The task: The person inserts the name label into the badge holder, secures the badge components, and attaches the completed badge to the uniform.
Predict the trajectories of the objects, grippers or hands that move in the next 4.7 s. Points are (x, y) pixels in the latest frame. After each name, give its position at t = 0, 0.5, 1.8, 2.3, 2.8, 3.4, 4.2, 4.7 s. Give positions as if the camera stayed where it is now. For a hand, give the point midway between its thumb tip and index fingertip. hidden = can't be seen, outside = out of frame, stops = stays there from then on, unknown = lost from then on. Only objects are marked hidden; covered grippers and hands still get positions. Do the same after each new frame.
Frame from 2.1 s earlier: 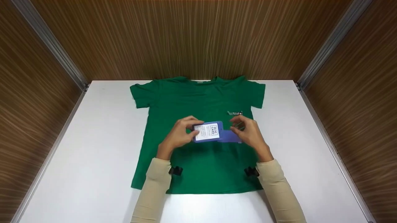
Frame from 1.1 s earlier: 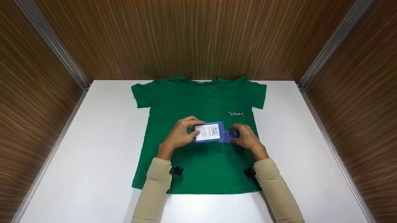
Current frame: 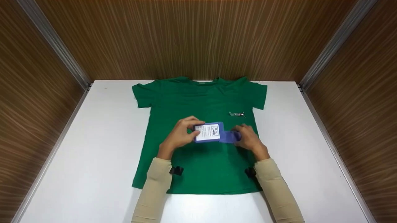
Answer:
blue badge cover plate: (229, 137) (229, 137) (232, 139) (232, 135) (234, 127) (236, 120) stops
right hand: (236, 135) (237, 136) (240, 134) (238, 129) (241, 119) (245, 116) stops

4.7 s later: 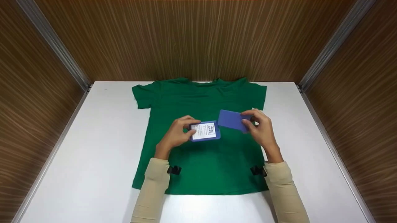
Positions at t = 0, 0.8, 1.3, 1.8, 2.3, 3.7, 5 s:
blue badge cover plate: (234, 121) (228, 127) (227, 128) (228, 128) (227, 130) (219, 133) (218, 130)
right hand: (246, 116) (239, 120) (238, 122) (239, 122) (238, 122) (229, 126) (230, 122)

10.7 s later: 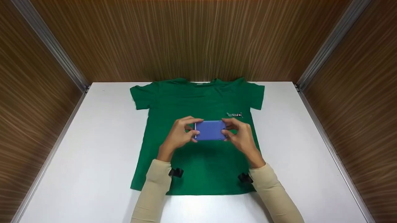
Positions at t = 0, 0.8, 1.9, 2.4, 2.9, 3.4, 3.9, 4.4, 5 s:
left hand: (206, 125) (207, 126) (206, 126) (214, 131) (212, 133) stops
right hand: (225, 124) (225, 126) (222, 126) (223, 124) (232, 118) (239, 111) stops

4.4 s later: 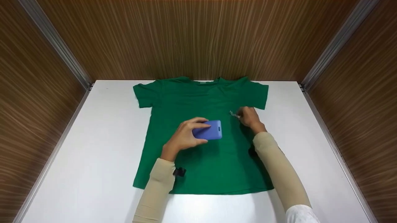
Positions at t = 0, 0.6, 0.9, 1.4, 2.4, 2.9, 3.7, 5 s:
metal badge clip with clear strap: (237, 115) (236, 113) (236, 113) (236, 114) (233, 117) (233, 120) (232, 123) (228, 128)
right hand: (241, 114) (240, 111) (240, 111) (240, 112) (238, 115) (237, 119) (236, 122) (231, 128)

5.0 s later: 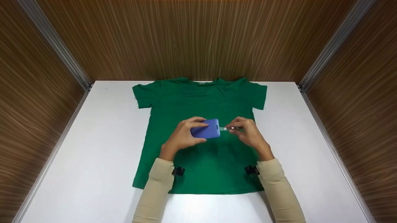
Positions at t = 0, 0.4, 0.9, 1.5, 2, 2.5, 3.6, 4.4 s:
blue badge holder with white name label: (205, 129) (206, 129) (206, 130) (206, 130) (207, 130) (207, 130) (219, 136) (211, 137)
blue badge cover plate: (205, 129) (206, 129) (206, 130) (206, 130) (207, 130) (207, 130) (219, 136) (211, 137)
metal badge clip with clear strap: (228, 128) (228, 129) (228, 129) (228, 129) (226, 128) (225, 128) (222, 129) (219, 132)

